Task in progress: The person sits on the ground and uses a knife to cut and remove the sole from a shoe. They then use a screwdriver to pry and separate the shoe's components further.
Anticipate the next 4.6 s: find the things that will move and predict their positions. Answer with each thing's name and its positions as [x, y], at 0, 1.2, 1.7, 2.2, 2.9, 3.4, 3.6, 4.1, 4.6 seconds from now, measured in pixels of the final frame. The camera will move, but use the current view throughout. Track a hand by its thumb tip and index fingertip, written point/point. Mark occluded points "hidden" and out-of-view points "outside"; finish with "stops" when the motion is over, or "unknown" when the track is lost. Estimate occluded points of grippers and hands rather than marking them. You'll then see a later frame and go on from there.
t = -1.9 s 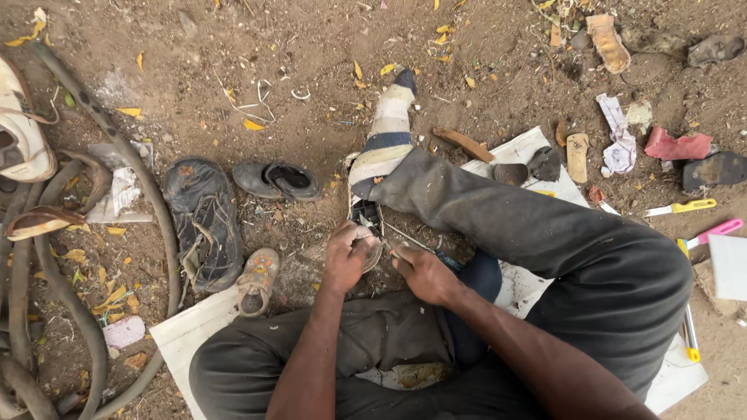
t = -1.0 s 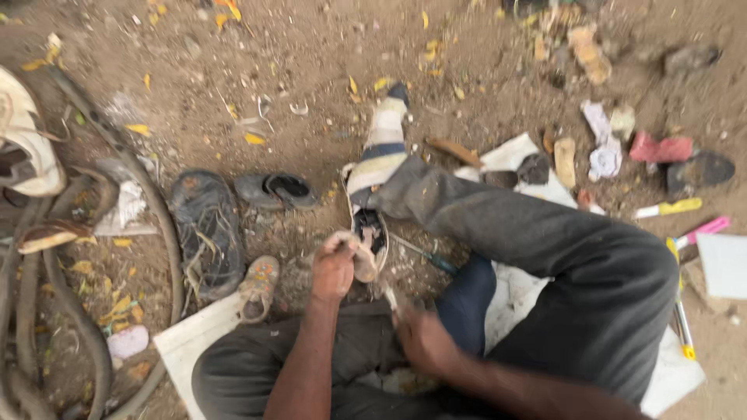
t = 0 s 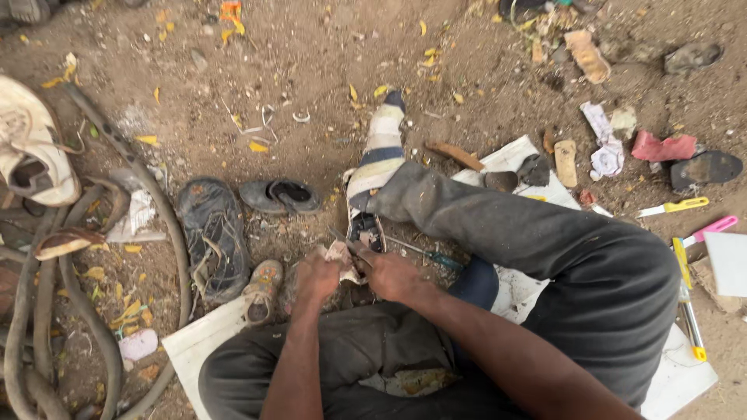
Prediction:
knife: [348, 245] [325, 278] [321, 289] [378, 306] [419, 256] [389, 267] [399, 266] [398, 263] [414, 312]
cream shoe with black inside: [365, 231] [352, 248] [352, 248] [352, 248] [326, 273] hidden hidden hidden hidden
pinkish shoe upper piece: [341, 257] [332, 306] [329, 319] [299, 231] hidden hidden hidden hidden hidden
small dark grey shoe: [280, 196] [280, 196] [280, 196] [280, 196] [280, 196] [280, 196] [274, 200] [330, 228] [329, 240]
left hand: [348, 262]/[326, 256] [337, 308]/[323, 319] [338, 336]/[329, 347] [342, 263]/[328, 241] [308, 322]/[309, 311] [295, 247]/[291, 236] [327, 189]/[311, 196] [341, 258]/[328, 242] [342, 246]/[331, 241]
right hand: [369, 269]/[360, 244] [363, 300]/[349, 276] [373, 317]/[350, 289] [390, 325]/[385, 306] [432, 289]/[431, 260] [404, 296]/[404, 267] [412, 290]/[414, 276] [411, 295]/[412, 261] [408, 321]/[405, 289]

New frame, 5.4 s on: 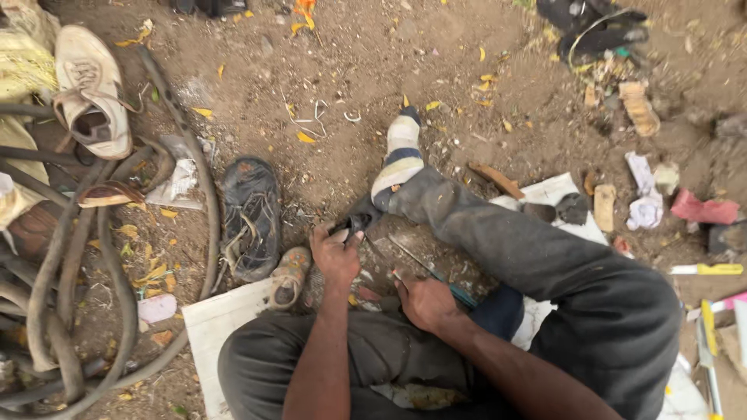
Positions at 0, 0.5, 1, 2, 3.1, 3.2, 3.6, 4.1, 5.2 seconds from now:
knife: [388, 266] [379, 246] [369, 258] [402, 266] [403, 288] [405, 286] [417, 256] [396, 270] [403, 283]
small dark grey shoe: [357, 219] [362, 214] [362, 216] [400, 231] [419, 242] [415, 237] [379, 234] [372, 233] [394, 242]
left hand: [359, 234]/[347, 229] [355, 235]/[350, 231] [352, 232]/[344, 229] [394, 236]/[386, 245] [398, 266]/[401, 254] [398, 263]/[393, 257] [399, 232]/[388, 234] [380, 216]/[378, 223] [381, 256]/[366, 233]
right hand: [399, 285]/[399, 268] [381, 264]/[381, 252] [372, 270]/[370, 269] [401, 279]/[401, 274] [398, 289]/[396, 293] [403, 298]/[401, 299] [421, 277]/[418, 268] [395, 274]/[397, 266] [403, 294]/[405, 284]

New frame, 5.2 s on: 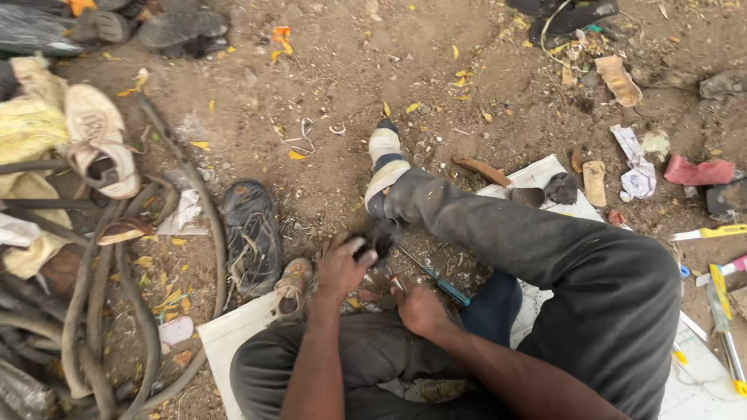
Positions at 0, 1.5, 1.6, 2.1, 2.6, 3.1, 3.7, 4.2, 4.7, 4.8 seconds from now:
knife: [394, 281] [394, 283] [390, 307] [386, 255] [384, 272] [395, 306] [411, 282] [433, 215] [531, 211] [471, 204]
small dark grey shoe: [373, 240] [383, 242] [378, 239] [374, 247] [376, 249] [395, 231] [395, 231] [395, 231] [380, 242] [378, 243]
dark shoe upper piece: hidden hidden hidden [327, 243] [329, 255] [294, 274] [335, 238] [381, 221] [688, 25] [688, 25]
left hand: [370, 256]/[355, 236] [370, 242]/[369, 250] [364, 239]/[365, 237] [362, 250]/[352, 246] [360, 252]/[355, 261] [329, 256]/[326, 261] [325, 250]/[329, 242] [378, 217]/[371, 212] [413, 227]/[383, 215] [382, 253]/[356, 259]
right hand: [395, 291]/[397, 282] [387, 300]/[392, 302] [386, 308]/[390, 304] [393, 278]/[397, 267] [391, 283]/[390, 276] [417, 325]/[410, 308] [422, 294]/[418, 272] [448, 236]/[451, 211] [517, 223]/[531, 213] [471, 238]/[483, 220]

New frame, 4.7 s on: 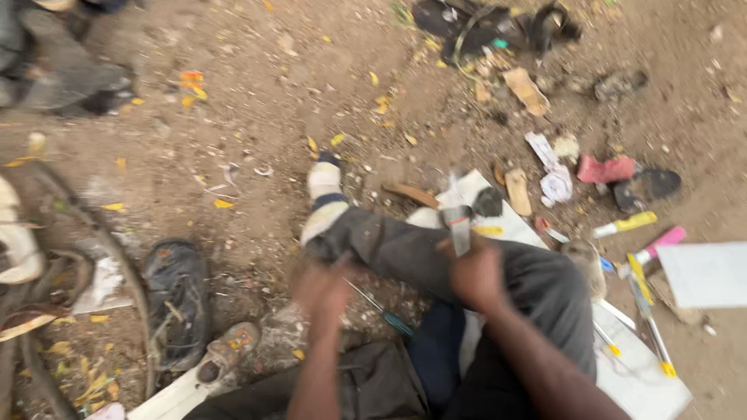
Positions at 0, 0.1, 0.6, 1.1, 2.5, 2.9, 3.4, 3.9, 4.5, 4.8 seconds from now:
knife: [459, 225] [401, 227] [397, 239] [382, 264] [296, 287] [326, 305] [321, 311] [320, 308] [334, 302] [332, 308]
small dark grey shoe: [316, 278] [316, 279] outside hidden hidden hidden hidden hidden hidden hidden
small tan shoe: [228, 351] [228, 351] [228, 351] [246, 308] [287, 283] [292, 283] [294, 282] [298, 280] [318, 274] [321, 278]
left hand: [348, 257]/[316, 249] [324, 287]/[298, 297] outside [254, 322]/[241, 314] [288, 298]/[293, 292] [288, 298]/[289, 290] [291, 297]/[294, 291] [303, 292]/[299, 287] [317, 286]/[322, 285] [316, 282]/[322, 282]
right hand: [447, 240]/[459, 227] [405, 261]/[414, 240] [400, 274]/[405, 248] [394, 294]/[393, 268] [317, 320]/[316, 303] [352, 336]/[346, 306] [329, 329]/[330, 307] [328, 326]/[331, 322] [333, 321]/[334, 311] [330, 322]/[333, 320]

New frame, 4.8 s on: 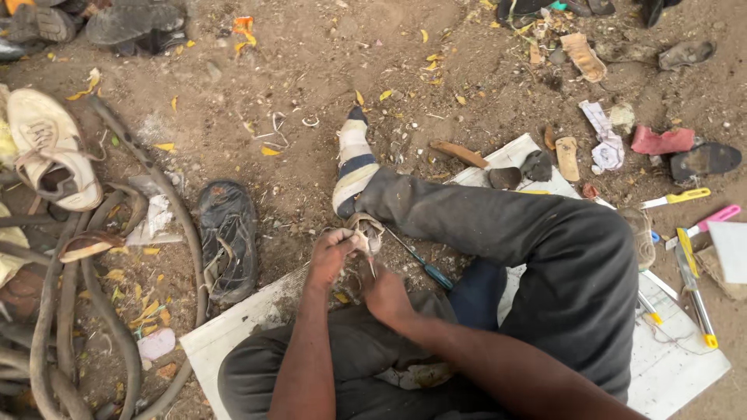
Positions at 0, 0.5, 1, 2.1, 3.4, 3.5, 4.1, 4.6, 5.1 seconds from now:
knife: [371, 265] [384, 267] [389, 253] [372, 264] [374, 245] [383, 255] [384, 261] [374, 263] [374, 288]
small tan shoe: [363, 234] [370, 233] [365, 234] [341, 222] [346, 226] [349, 225] [348, 224] [352, 226] [351, 230]
left hand: [356, 239]/[363, 240] [356, 242]/[371, 238] [373, 244]/[370, 237] [342, 224]/[340, 225] [358, 233]/[356, 235] [358, 234]/[358, 231] [354, 234]/[356, 229] [352, 237]/[354, 230] [342, 231]/[344, 227]
right hand: [368, 278]/[371, 276] [380, 274]/[384, 272] [389, 261]/[392, 258] [373, 279]/[378, 275] [382, 267]/[377, 257] [389, 272]/[386, 258] [383, 276]/[384, 264] [386, 286]/[386, 270] [379, 315]/[376, 293]

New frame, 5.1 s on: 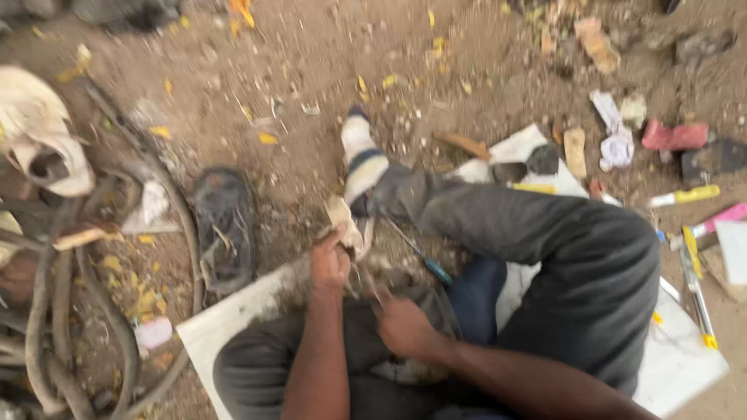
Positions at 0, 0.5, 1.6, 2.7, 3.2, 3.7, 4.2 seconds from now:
knife: [373, 287] [380, 296] [363, 284] [375, 260] [349, 230] [350, 233] [349, 247]
small tan shoe: [350, 228] [353, 233] [354, 236] [353, 241] [345, 241] [337, 241] [356, 239]
left hand: [342, 228]/[344, 224] [334, 218]/[333, 218] [350, 245]/[349, 234] [352, 233]/[341, 230] [341, 230]/[338, 234] [342, 227]/[329, 224] [335, 245]/[320, 240]
right hand: [378, 315]/[375, 292] [381, 307]/[382, 289] [365, 303]/[366, 288] [396, 286]/[397, 272] [369, 254]/[368, 237] [365, 259]/[365, 254] [368, 277]/[366, 261]

